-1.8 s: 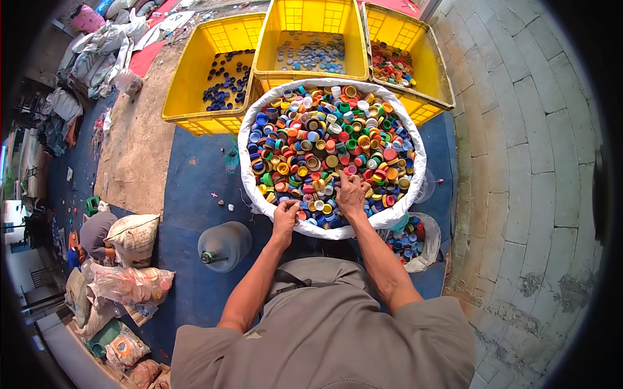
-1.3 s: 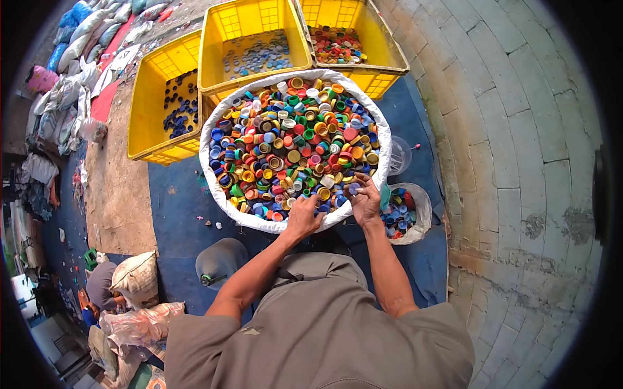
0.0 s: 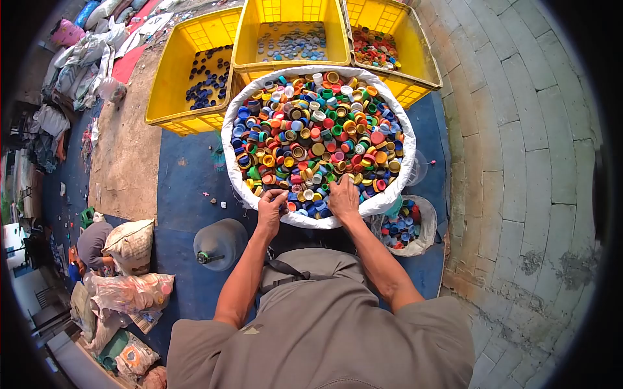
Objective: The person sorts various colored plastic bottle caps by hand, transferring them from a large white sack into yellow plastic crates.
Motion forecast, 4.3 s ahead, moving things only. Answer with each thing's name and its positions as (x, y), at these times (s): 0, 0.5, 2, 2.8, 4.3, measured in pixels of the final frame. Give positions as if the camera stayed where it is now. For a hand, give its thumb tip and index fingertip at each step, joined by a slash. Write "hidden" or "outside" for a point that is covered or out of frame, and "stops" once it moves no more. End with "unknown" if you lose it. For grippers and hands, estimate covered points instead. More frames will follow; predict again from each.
dark blue bottle caps: (281, 205) (315, 199) (199, 129) hidden hidden
dark blue bottle caps: (352, 193) (353, 185) (227, 126) hidden hidden
left hand: (287, 192)/(286, 193) (318, 204)/(313, 199) (181, 122)/(201, 114) (259, 180)/(253, 176) (278, 161)/(275, 149)
right hand: (334, 194)/(335, 187) (353, 183)/(354, 183) (236, 124)/(226, 119) (319, 209)/(316, 197) (341, 208)/(340, 198)

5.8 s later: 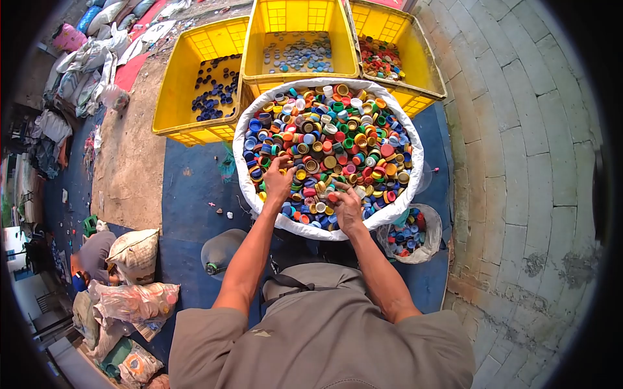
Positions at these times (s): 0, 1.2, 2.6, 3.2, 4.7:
red and orange bottle caps: (284, 169) (293, 193) (319, 204) hidden hidden
red and orange bottle caps: (333, 197) hidden (362, 198) hidden hidden
left hand: (294, 168)/(287, 159) (292, 191)/(295, 184) (317, 194)/(326, 190) (386, 58)/(390, 79) (296, 211)/(300, 213)
right hand: (337, 192)/(336, 183) (321, 180)/(327, 174) (367, 189)/(360, 185) (450, 106)/(429, 97) (340, 170)/(350, 149)

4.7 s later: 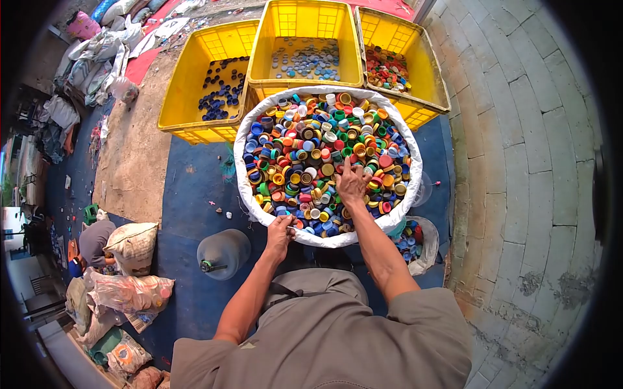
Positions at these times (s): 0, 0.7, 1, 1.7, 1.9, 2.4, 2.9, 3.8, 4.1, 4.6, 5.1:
red bottle caps: (292, 229) (306, 208) (307, 207) (329, 153) (328, 153) (325, 154) (295, 187) (305, 172) (326, 156) (326, 156) (326, 191)
red bottle caps: hidden hidden hidden (358, 221) (362, 223) (356, 213) (354, 199) (349, 175) (356, 208) (361, 221) (365, 209)
left hand: (289, 216)/(293, 218) (313, 211)/(313, 212) (314, 208)/(314, 210) (326, 155)/(333, 141) (327, 156)/(333, 139) (327, 158)/(319, 147) (289, 180)/(302, 170) (316, 172)/(310, 166) (329, 160)/(322, 145) (332, 157)/(324, 146) (327, 180)/(335, 180)
right hand: (337, 178)/(348, 158) (341, 174)/(349, 153) (340, 171)/(352, 152) (365, 217)/(361, 205) (368, 219)/(364, 208) (363, 209)/(357, 198) (332, 163)/(334, 148) (343, 172)/(347, 166) (363, 205)/(358, 198) (368, 212)/(362, 205) (371, 198)/(363, 194)

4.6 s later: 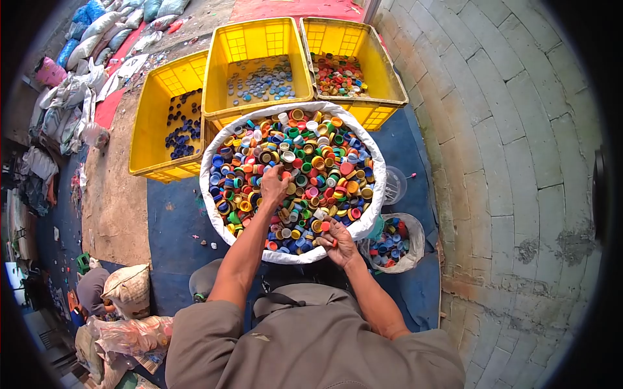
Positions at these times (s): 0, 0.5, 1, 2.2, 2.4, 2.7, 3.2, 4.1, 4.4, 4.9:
red bottle caps: (285, 176) (289, 210) (314, 210) hidden hidden hidden hidden hidden hidden hidden
red bottle caps: (328, 233) (331, 221) (341, 222) hidden hidden hidden hidden hidden hidden hidden
small plastic bottle cap: hidden hidden hidden hidden hidden hidden hidden (231, 211) (227, 247) hidden
left hand: (291, 175)/(282, 166) (288, 200)/(296, 198) (307, 195)/(317, 199) (288, 215)/(288, 213) (279, 220)/(280, 220) (259, 211)/(258, 211) (233, 184)/(221, 181) (237, 210)/(231, 203) (225, 240)/(224, 236) (210, 250)/(211, 250)
right hand: (333, 223)/(326, 218) (335, 209)/(326, 206) (349, 218)/(339, 215) outside outside (312, 380)/(301, 380) (291, 273)/(278, 271) (282, 244)/(272, 237) (244, 205)/(244, 191) (225, 191)/(225, 174)

